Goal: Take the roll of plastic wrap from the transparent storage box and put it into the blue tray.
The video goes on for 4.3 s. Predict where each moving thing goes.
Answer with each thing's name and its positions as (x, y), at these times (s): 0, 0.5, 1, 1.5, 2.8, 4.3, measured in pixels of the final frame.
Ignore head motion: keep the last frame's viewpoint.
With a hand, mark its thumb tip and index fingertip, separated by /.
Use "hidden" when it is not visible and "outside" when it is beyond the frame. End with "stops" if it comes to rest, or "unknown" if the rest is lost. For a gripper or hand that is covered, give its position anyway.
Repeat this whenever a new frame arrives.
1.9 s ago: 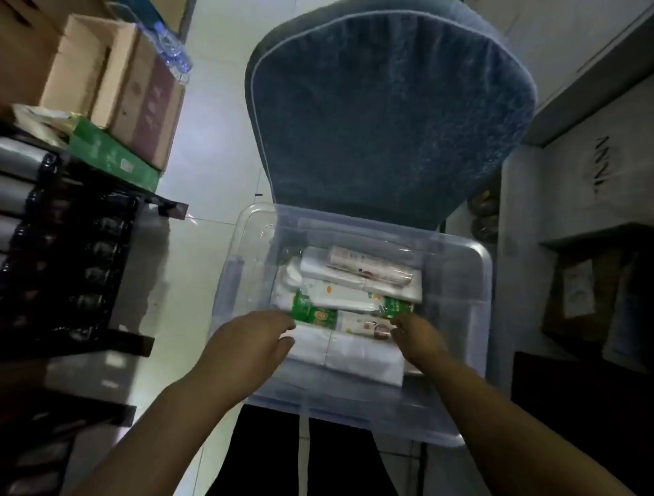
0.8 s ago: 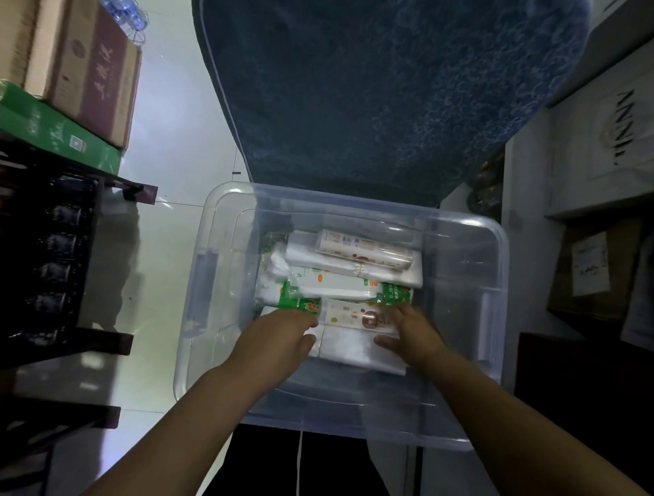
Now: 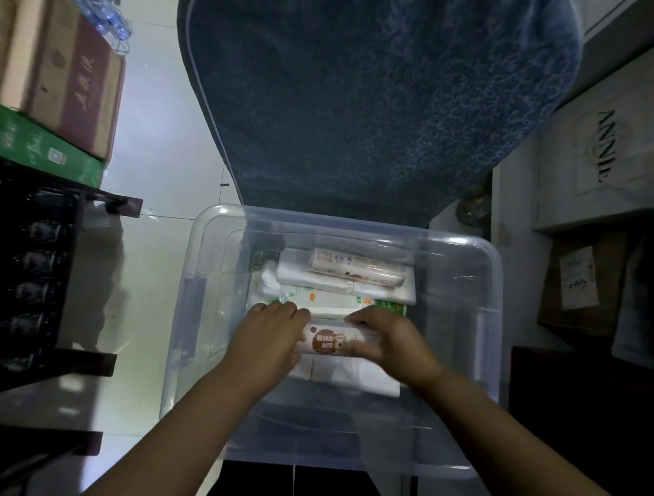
plastic wrap roll with brown cartoon label: (335, 340) (304, 320) (308, 339) (460, 486) hidden hidden
plastic wrap roll with printed label and green dot: (357, 268) (346, 271) (408, 313) outside hidden hidden
left hand: (294, 369)/(301, 332) (261, 367)/(262, 325) (264, 371)/(268, 322) outside/(408, 452) unknown
right hand: (343, 344)/(346, 319) (364, 288)/(371, 266) (411, 355)/(432, 325) outside unknown

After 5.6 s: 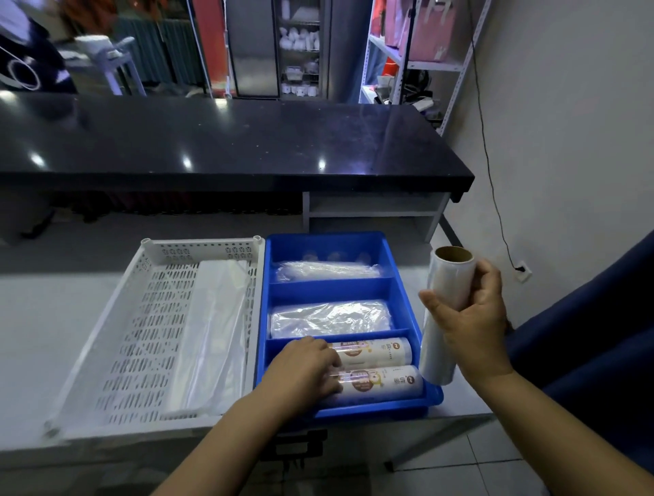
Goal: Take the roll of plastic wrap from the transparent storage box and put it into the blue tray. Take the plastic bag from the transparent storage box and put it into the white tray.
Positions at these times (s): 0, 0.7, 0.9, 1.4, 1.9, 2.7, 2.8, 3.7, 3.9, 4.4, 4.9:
plastic wrap roll with brown cartoon label: (370, 385) (325, 399) (325, 399) hidden hidden hidden hidden hidden hidden hidden hidden
unlabelled plastic wrap roll: (446, 315) (361, 361) (360, 362) (356, 340) stops
left hand: (345, 379)/(343, 355) (255, 348)/(256, 331) (264, 354)/(263, 337) (166, 488)/(160, 470) outside unknown
right hand: (425, 293)/(461, 259) (325, 382)/(310, 333) (323, 387)/(308, 337) (284, 418)/(251, 388) outside outside outside outside outside outside outside

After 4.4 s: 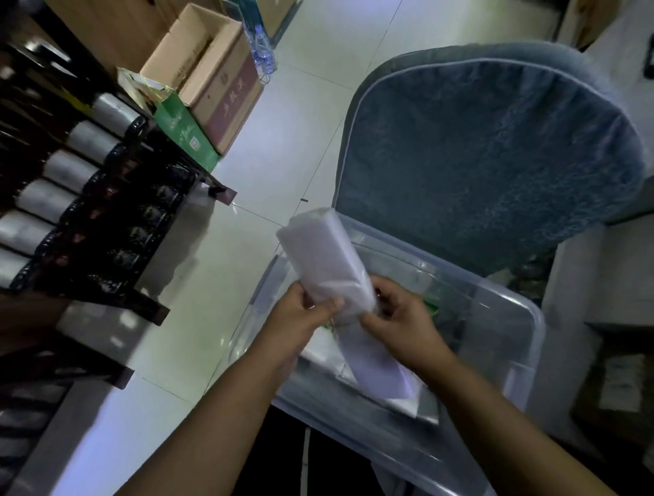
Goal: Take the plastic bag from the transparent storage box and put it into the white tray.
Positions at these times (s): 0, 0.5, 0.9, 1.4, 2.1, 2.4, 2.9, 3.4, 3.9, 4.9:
rubber-banded bundle of white plastic bags: (347, 305) (229, 276) (222, 289) (218, 305) hidden hidden hidden hidden hidden hidden
rubber-banded bundle of white plastic bags: (332, 356) (332, 356) (351, 365) (373, 339) outside hidden hidden hidden hidden hidden
left hand: (346, 300)/(333, 281) (230, 263)/(225, 250) (211, 272)/(213, 257) (207, 273)/(208, 259) outside unknown
right hand: (360, 314)/(351, 281) (342, 370)/(347, 347) (342, 376)/(346, 340) (385, 364)/(387, 354) outside unknown

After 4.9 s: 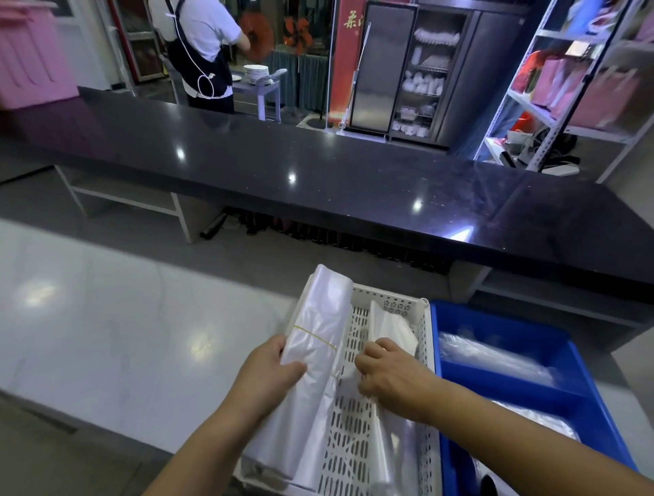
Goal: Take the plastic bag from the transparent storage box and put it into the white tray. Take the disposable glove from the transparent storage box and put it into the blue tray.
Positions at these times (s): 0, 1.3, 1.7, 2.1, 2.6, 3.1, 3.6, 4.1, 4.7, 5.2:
rubber-banded bundle of white plastic bags: (304, 363) (356, 396) (348, 386) stops
loose stack of white plastic bags: (393, 399) (402, 396) (389, 396) (385, 380) stops
left hand: (299, 365)/(302, 360) (369, 422)/(381, 379) (294, 415)/(297, 385) outside outside outside outside outside outside outside
right hand: (370, 407)/(367, 401) (403, 404)/(396, 397) (361, 383)/(334, 381) (214, 434)/(194, 448) outside outside outside outside outside outside

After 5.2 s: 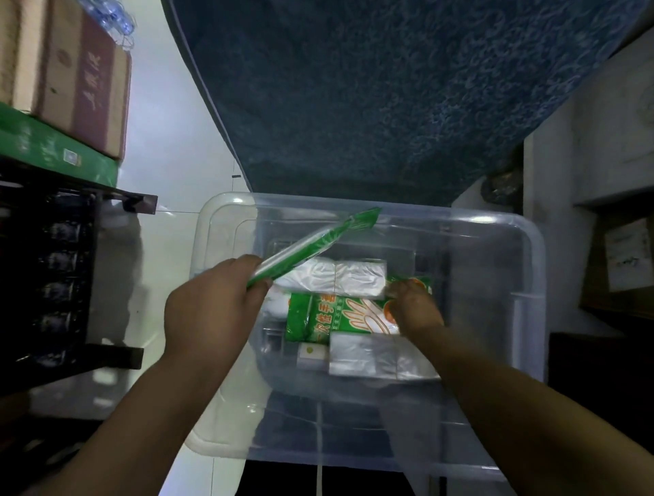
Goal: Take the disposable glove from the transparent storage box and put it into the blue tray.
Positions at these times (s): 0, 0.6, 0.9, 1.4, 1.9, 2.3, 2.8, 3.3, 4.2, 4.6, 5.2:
green and white disposable glove pack: (312, 246) (301, 239) (264, 236) (465, 348) hidden hidden hidden hidden hidden hidden hidden
green and white disposable glove pack: (353, 317) (356, 318) (433, 285) outside hidden hidden hidden hidden hidden hidden outside
left hand: (265, 275)/(264, 275) (237, 281)/(235, 284) (155, 336)/(131, 359) (425, 469)/(483, 477) unknown
right hand: (394, 305)/(386, 289) (411, 317)/(412, 317) (541, 370)/(555, 385) unknown

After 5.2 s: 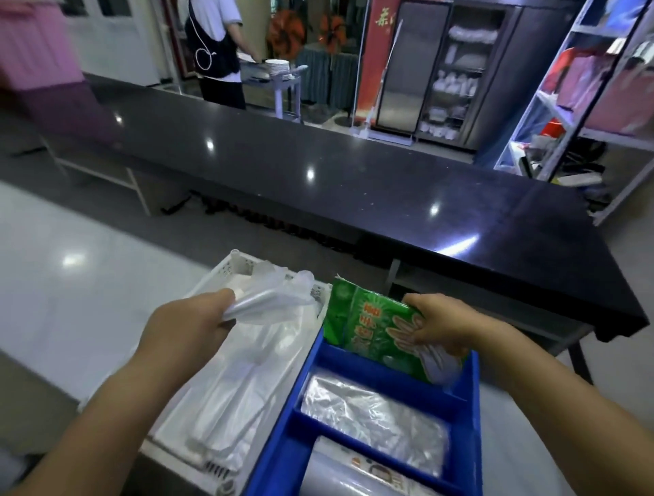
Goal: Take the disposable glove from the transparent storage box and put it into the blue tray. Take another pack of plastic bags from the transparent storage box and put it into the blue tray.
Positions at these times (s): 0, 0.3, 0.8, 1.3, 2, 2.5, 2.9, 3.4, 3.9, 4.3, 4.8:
bunch of clear disposable gloves: (264, 300) (275, 303) (339, 304) (420, 318) (402, 357) (396, 356) (386, 358) (386, 358) (386, 358) (386, 358) hidden
left hand: (226, 319)/(217, 318) (236, 321)/(229, 323) (308, 312)/(302, 315) (402, 311)/(402, 305) (371, 347)/(387, 329) (368, 334)/(384, 328) (325, 313)/(336, 318) (339, 335)/(352, 342) (257, 388)/(262, 382) outside outside
right hand: (407, 339)/(405, 320) (392, 327)/(394, 296) (413, 299)/(412, 286) (445, 322)/(448, 326) (432, 383)/(435, 380) (420, 355)/(415, 347) (428, 358)/(424, 347) (443, 372)/(438, 360) (351, 409)/(348, 399) outside outside

